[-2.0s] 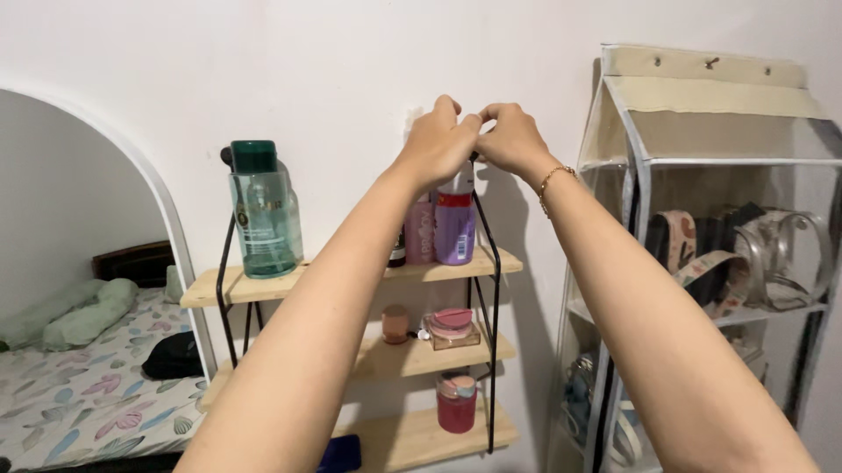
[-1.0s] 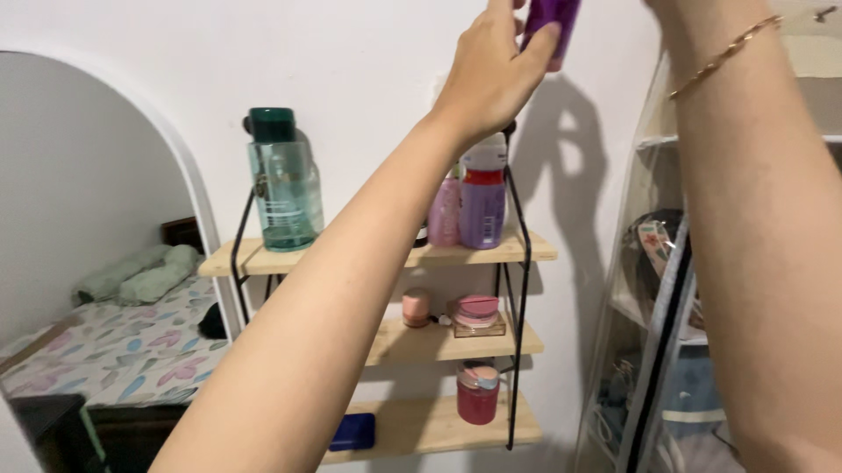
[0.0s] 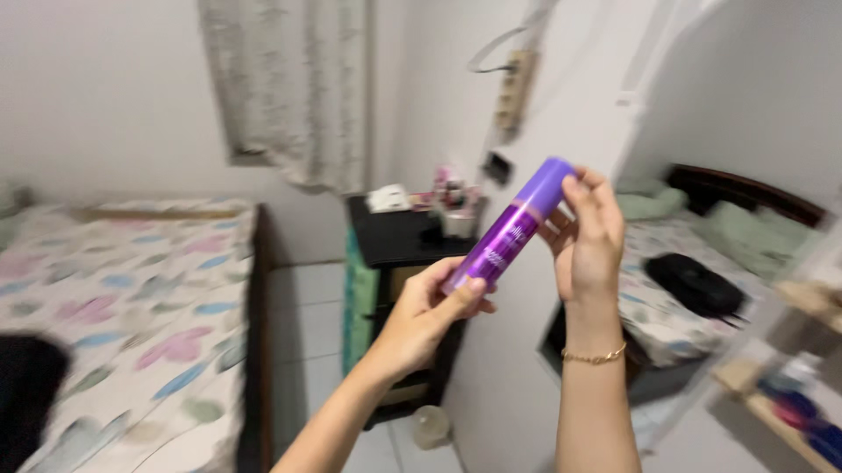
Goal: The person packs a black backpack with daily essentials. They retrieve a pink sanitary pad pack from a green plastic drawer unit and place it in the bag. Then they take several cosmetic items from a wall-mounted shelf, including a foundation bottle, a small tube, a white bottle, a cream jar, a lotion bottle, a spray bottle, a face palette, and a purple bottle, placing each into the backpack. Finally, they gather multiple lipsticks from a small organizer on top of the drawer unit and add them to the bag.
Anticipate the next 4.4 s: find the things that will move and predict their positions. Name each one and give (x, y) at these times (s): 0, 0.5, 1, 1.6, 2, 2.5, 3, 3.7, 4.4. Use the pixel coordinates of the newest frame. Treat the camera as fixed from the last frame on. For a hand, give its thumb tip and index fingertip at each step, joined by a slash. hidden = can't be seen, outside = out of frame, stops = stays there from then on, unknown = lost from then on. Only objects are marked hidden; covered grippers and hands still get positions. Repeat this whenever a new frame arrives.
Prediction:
purple spray bottle: (510, 229) (174, 361) (36, 380) (9, 348) (2, 337) (12, 366) (15, 368) outside outside
left hand: (477, 284)/(488, 270) (106, 425)/(130, 392) outside outside outside outside outside outside outside
right hand: (576, 182)/(572, 170) (227, 314)/(234, 294) (62, 359)/(75, 344) (5, 355)/(21, 344) (13, 343)/(21, 338) (15, 373)/(26, 363) (10, 372)/(47, 357) (3, 361)/(18, 355) outside

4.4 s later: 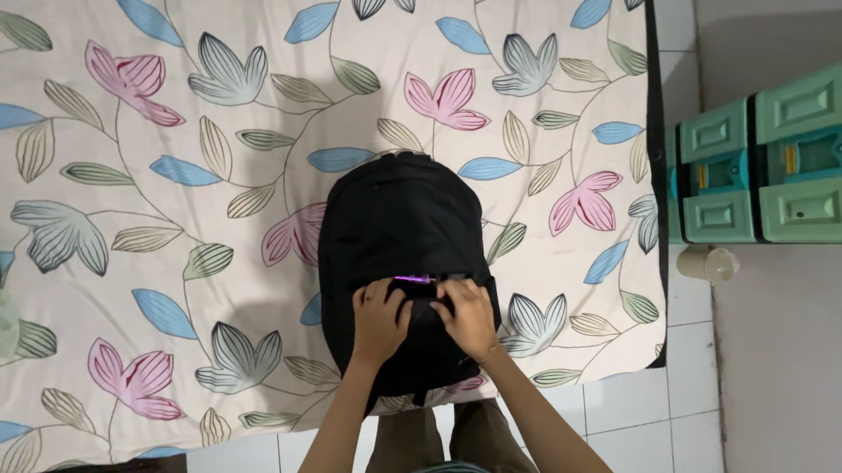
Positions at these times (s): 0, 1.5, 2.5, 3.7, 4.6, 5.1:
left hand: (410, 302)/(403, 293) (653, 372)/(657, 366) outside outside outside outside
right hand: (436, 305)/(441, 296) (749, 457)/(751, 443) outside outside outside outside

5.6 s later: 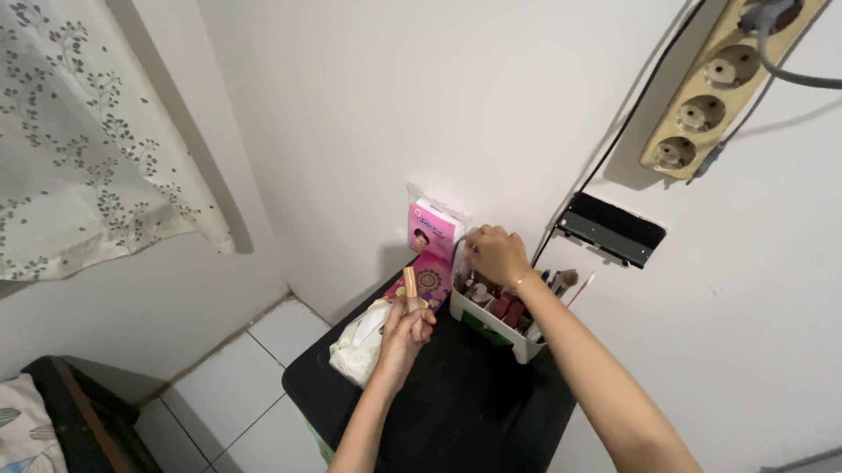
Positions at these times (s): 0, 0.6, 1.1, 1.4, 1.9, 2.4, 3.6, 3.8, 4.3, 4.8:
beige cosmetic tube with rose-gold cap: (412, 294) (431, 295) (456, 321) (444, 326) (435, 329) (448, 326) (450, 337) (450, 338) (453, 339) (460, 350)
long pink cosmetic tube: hidden (464, 264) (446, 318) (431, 328) (423, 333) (435, 329) (439, 341) (437, 342) (440, 343) (449, 358)
short rose lip tint with pale cap: hidden hidden hidden hidden hidden (465, 309) (430, 350) (429, 351) (429, 353) (440, 361)
dark red rectangular lipstick: hidden hidden hidden hidden hidden hidden hidden hidden (473, 308) (427, 358)
left hand: (416, 313)/(421, 297) (424, 298)/(439, 292) (454, 320)/(464, 314) (443, 331)/(453, 316) (425, 327)/(444, 316) (412, 315)/(457, 313) (438, 345)/(456, 329) (434, 344)/(455, 329) (425, 337)/(460, 326) (404, 328)/(458, 327)
right hand: (470, 255)/(469, 249) (468, 226)/(462, 226) (447, 279)/(447, 273) (478, 284)/(477, 276) (482, 295)/(477, 289) (475, 290)/(461, 281) (497, 314)/(498, 299) (500, 312)/(499, 301) (485, 290)/(473, 280) (433, 336)/(424, 325)

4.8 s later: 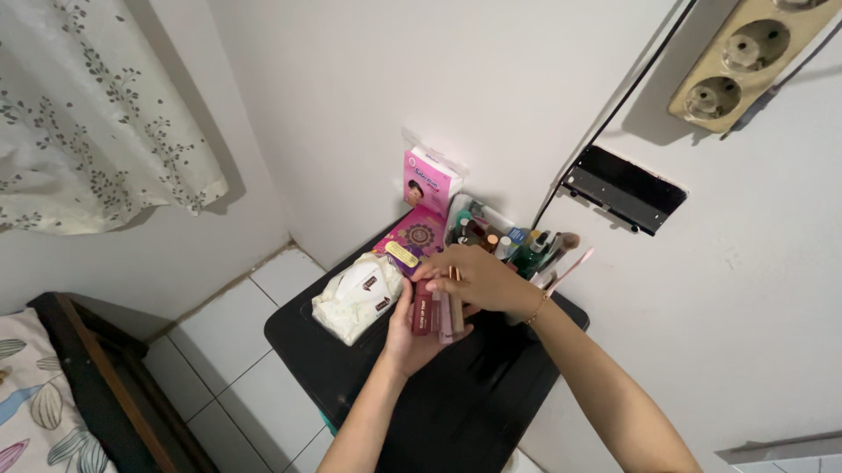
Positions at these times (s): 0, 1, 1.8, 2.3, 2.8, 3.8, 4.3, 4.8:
beige cosmetic tube with rose-gold cap: (457, 302) (450, 298) (452, 295) (450, 304) (448, 312) (413, 351) outside outside
long pink cosmetic tube: (445, 310) (436, 302) (442, 309) (443, 325) (435, 310) (398, 359) outside outside
short rose lip tint with pale cap: (435, 313) (424, 312) (426, 303) (424, 308) (423, 313) (384, 375) outside outside
dark red rectangular lipstick: (422, 309) (409, 317) (411, 315) (418, 328) (410, 328) (368, 396) outside outside
red lip gloss with gold cap: (491, 244) (484, 241) (432, 285) (403, 324) (397, 333) (352, 402) outside outside
left hand: (400, 279)/(455, 280) (417, 319)/(452, 287) (389, 275)/(451, 275) (387, 283)/(439, 278) (392, 291)/(444, 289) (340, 361)/(404, 348) outside outside
right hand: (428, 287)/(419, 276) (489, 243)/(489, 236) (437, 259)/(427, 247) (400, 299)/(399, 290) (431, 280)/(423, 271) (420, 340)/(406, 328) (454, 466)/(428, 466) outside

